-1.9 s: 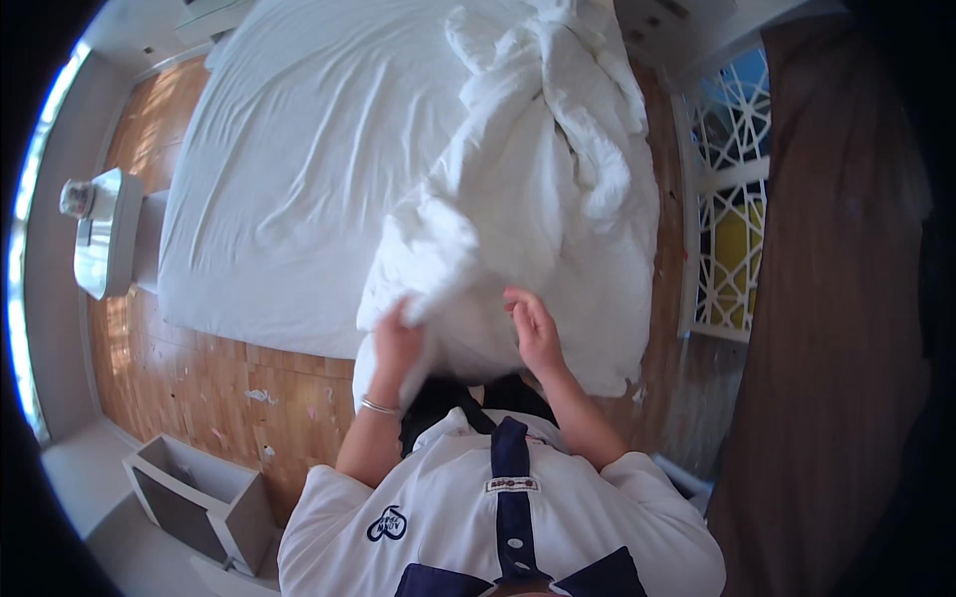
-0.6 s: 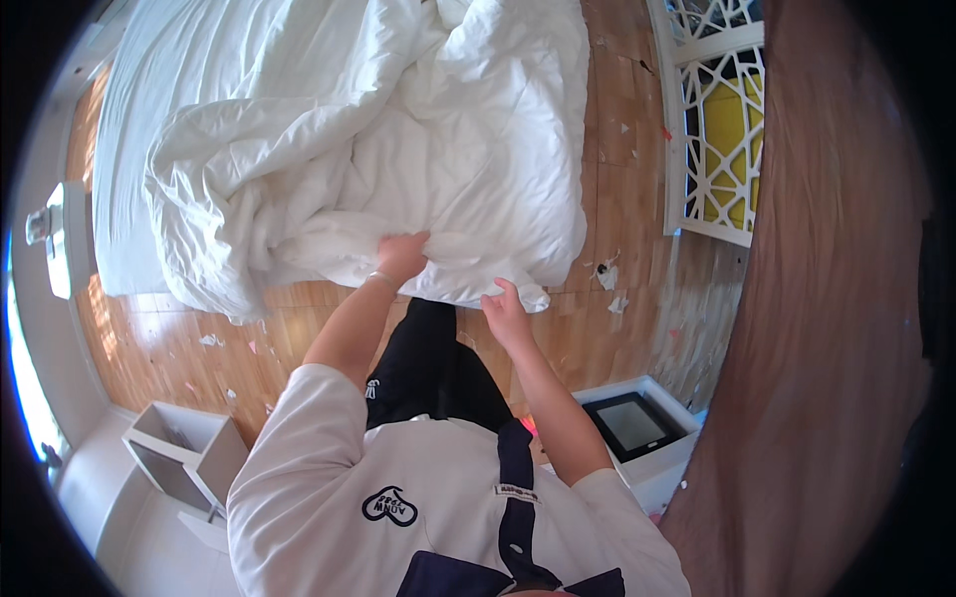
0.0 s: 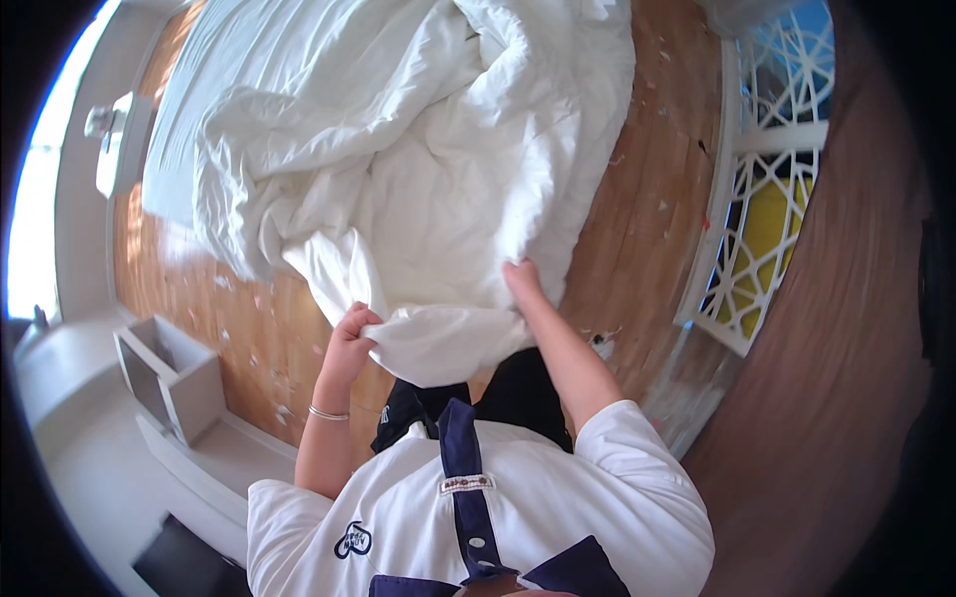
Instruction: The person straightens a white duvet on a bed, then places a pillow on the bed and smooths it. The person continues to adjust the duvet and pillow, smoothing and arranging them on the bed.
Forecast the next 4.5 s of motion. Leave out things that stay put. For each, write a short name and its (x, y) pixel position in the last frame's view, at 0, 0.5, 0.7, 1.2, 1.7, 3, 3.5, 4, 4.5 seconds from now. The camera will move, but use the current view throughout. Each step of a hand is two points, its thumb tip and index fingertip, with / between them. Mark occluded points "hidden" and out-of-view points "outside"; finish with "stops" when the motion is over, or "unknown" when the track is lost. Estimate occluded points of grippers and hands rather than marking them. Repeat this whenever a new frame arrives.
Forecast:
white duvet: (426, 179) (448, 188) (442, 182) (500, 133) (525, 43) outside outside outside outside
left hand: (377, 341)/(377, 334) (406, 382)/(408, 372) (472, 357)/(458, 342) (548, 230)/(535, 205) (596, 173)/(571, 161) outside outside outside outside
right hand: (504, 265)/(509, 260) (583, 135)/(561, 128) (547, 220)/(525, 214) (560, 228)/(538, 213) (642, 100)/(628, 99) outside outside outside unknown

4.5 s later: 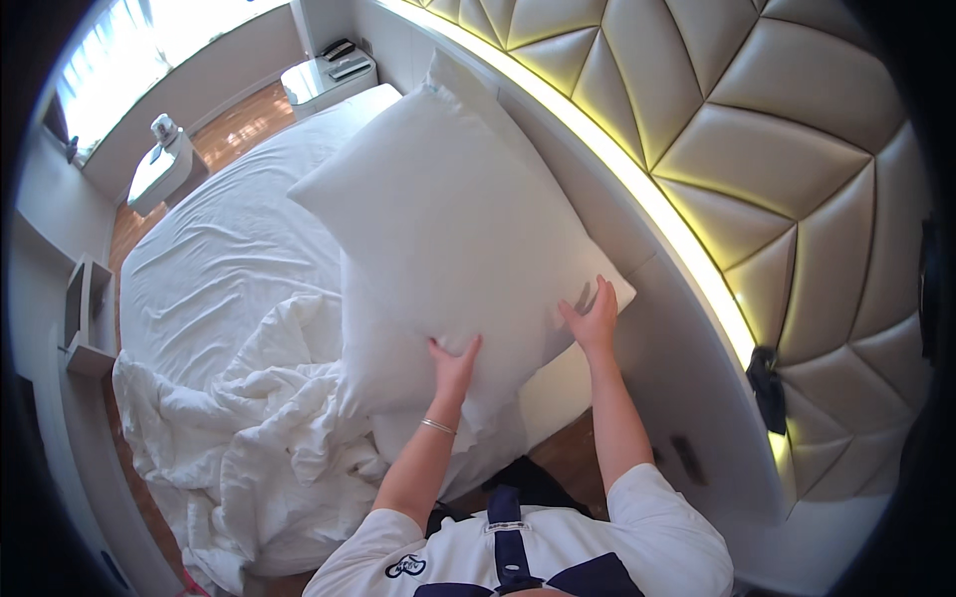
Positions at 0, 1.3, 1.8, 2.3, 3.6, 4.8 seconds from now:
white pillow: (456, 231) (504, 191) stops
white pillow: (388, 351) (360, 149) (348, 157) stops
white pillow: hidden (461, 308) (408, 285) (401, 288) (352, 390) (354, 471)
left hand: (476, 342)/(433, 341) (359, 161)/(327, 149) (428, 337)/(394, 314) (431, 364)/(409, 347) (331, 431)/(340, 405) (355, 537)/(367, 551)
right hand: (563, 305)/(603, 276) (473, 126)/(467, 107) (463, 326)/(483, 310) (453, 335)/(457, 342) (458, 441)/(452, 433) (454, 463)/(454, 478)

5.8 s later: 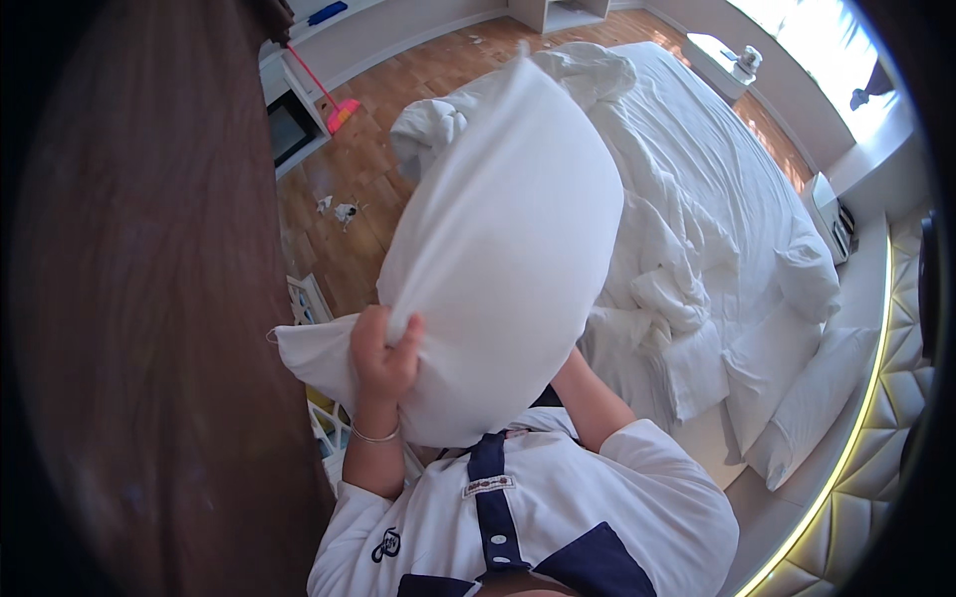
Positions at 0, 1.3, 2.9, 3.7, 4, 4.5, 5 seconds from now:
white pillow: (485, 269) (376, 79) (548, 19) (623, 14) (651, 25) (696, 49) (731, 90)
left hand: (414, 316)/(401, 327) (343, 53)/(345, 32) outside outside outside (708, 12)/(709, 11) (754, 51)/(757, 55)
right hand: (547, 292)/(524, 286) (361, 42)/(364, 46) outside outside outside (702, 10)/(699, 7) (747, 46)/(744, 41)

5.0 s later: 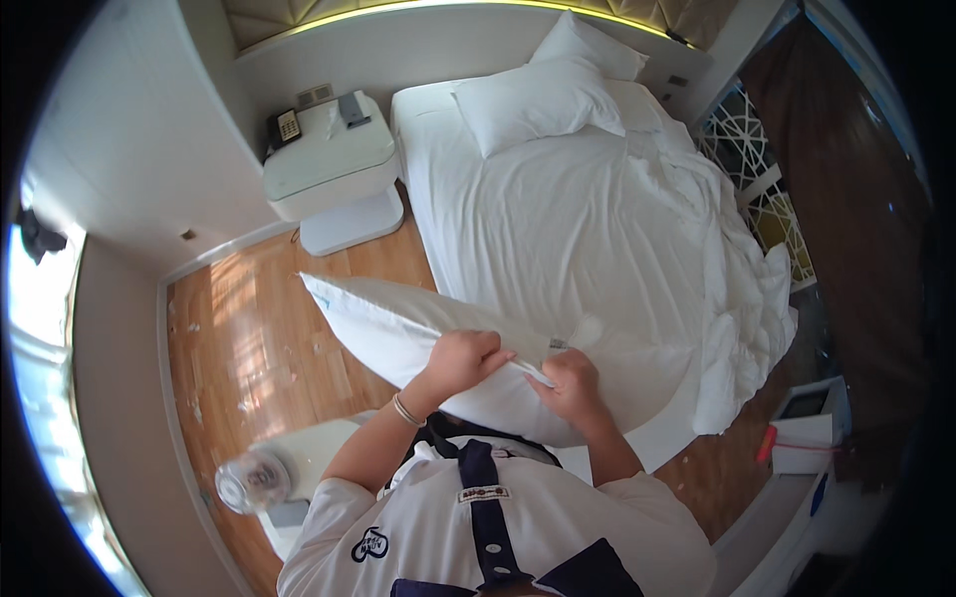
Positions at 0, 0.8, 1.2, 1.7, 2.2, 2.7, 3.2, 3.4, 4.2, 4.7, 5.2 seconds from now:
white pillow: (535, 104) (535, 104) (535, 104) (532, 105) (467, 82) (466, 66) (463, 86) (461, 91) (464, 103) stops
white pillow: (500, 358) (545, 216) (545, 216) (545, 216) (545, 216) (545, 216) (545, 216) (545, 216) (545, 216) (548, 235) (546, 203)
left hand: (508, 358)/(487, 354) (466, 168)/(466, 161) (467, 141)/(455, 146) (486, 122)/(483, 135) (419, 82)/(417, 90) (409, 77)/(417, 85) (424, 100)/(413, 89) (445, 107)/(440, 96) (461, 147)/(473, 146) (491, 205)/(508, 199) (486, 199)/(495, 186)
right hand: (533, 379)/(557, 383) (497, 130)/(505, 125) (470, 134)/(479, 133) (485, 126)/(496, 129) (498, 119)/(492, 137) (485, 65)/(485, 71) (472, 102)/(484, 99) (450, 101)/(456, 92) (461, 148)/(464, 153) (512, 251)/(515, 281) (526, 223)/(513, 233)

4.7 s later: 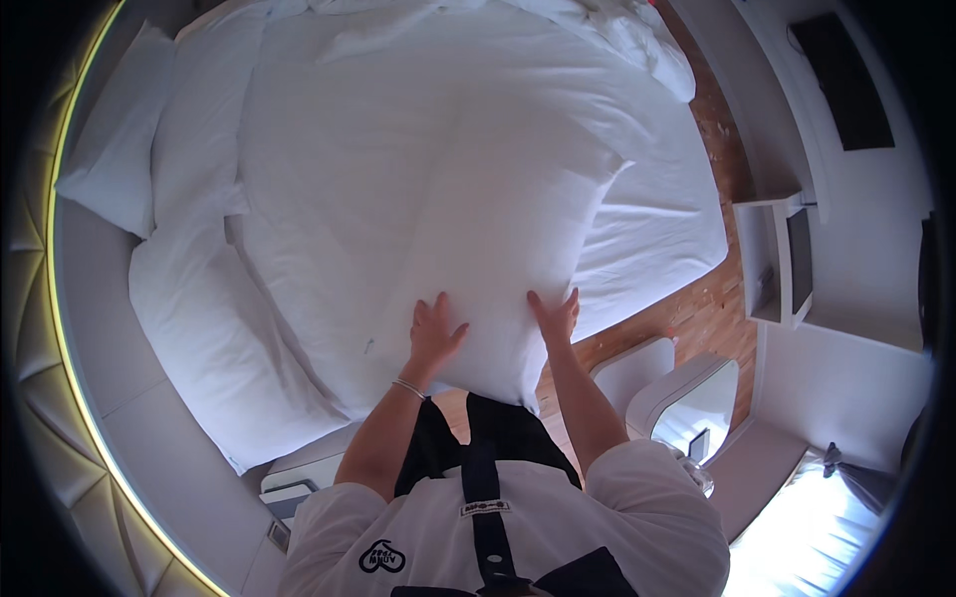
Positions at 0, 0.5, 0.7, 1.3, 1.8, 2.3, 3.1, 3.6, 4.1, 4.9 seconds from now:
white pillow: (232, 343) (232, 343) (232, 343) (232, 343) (229, 347) (229, 409) (421, 195) (507, 203) stops
white pillow: (500, 239) (468, 244) (412, 231) (280, 339) (259, 331) (259, 331) (259, 331) (312, 311) (296, 320) (213, 326)
left hand: (465, 328)/(441, 296) (477, 345)/(435, 324) (425, 355)/(384, 348) (345, 377)/(319, 370) (275, 417)/(293, 412) (216, 477)/(208, 457) (518, 393)/(496, 374) (389, 390)/(394, 396) (344, 408)/(374, 392) (277, 394)/(267, 392)
right hand: (529, 296)/(561, 291) (511, 285)/(521, 301) (436, 299)/(467, 313) (325, 348)/(347, 353) (277, 414)/(282, 407) (206, 347)/(212, 358) (548, 151)/(560, 131) (398, 303)/(417, 283) (326, 327)/(334, 325) (274, 371)/(285, 372)

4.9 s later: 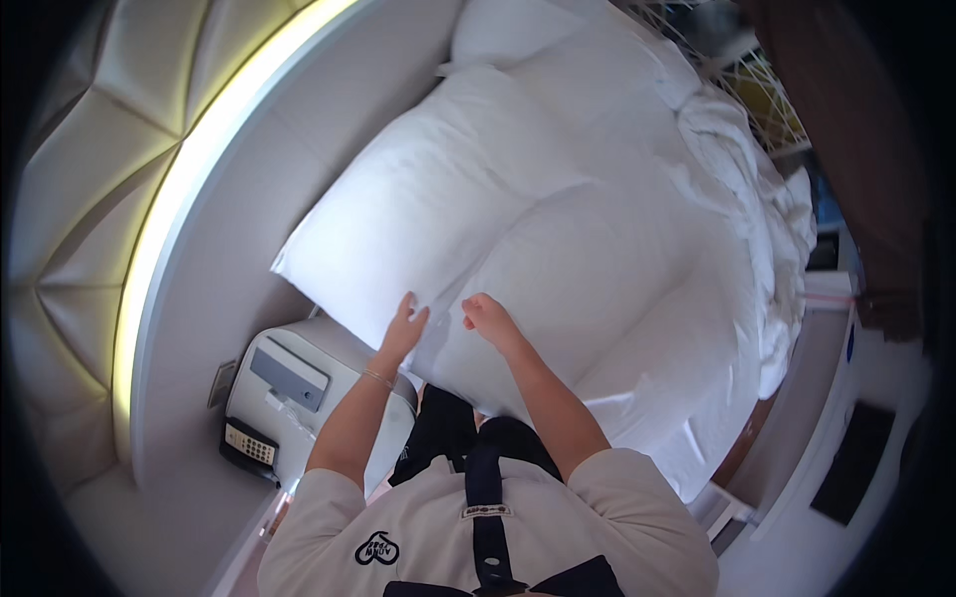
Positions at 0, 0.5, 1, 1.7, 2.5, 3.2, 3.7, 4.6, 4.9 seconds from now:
white pillow: (672, 366) (672, 366) (649, 379) (540, 446) (289, 428) (299, 363) stops
left hand: (429, 311)/(408, 294) (598, 407)/(586, 379) (607, 383)/(586, 372) (443, 437)/(449, 437) (207, 465)/(221, 475) (475, 424)/(473, 412) (553, 497)/(548, 488) (618, 458)/(615, 457) (612, 468)/(609, 467)
right hand: (468, 302)/(467, 310) (628, 397)/(627, 396) (638, 425)/(627, 428) (576, 495)/(572, 479) (323, 485)/(349, 492) (505, 449)/(512, 439) (550, 494)/(552, 489) (634, 483)/(641, 477) (639, 477)/(645, 466)

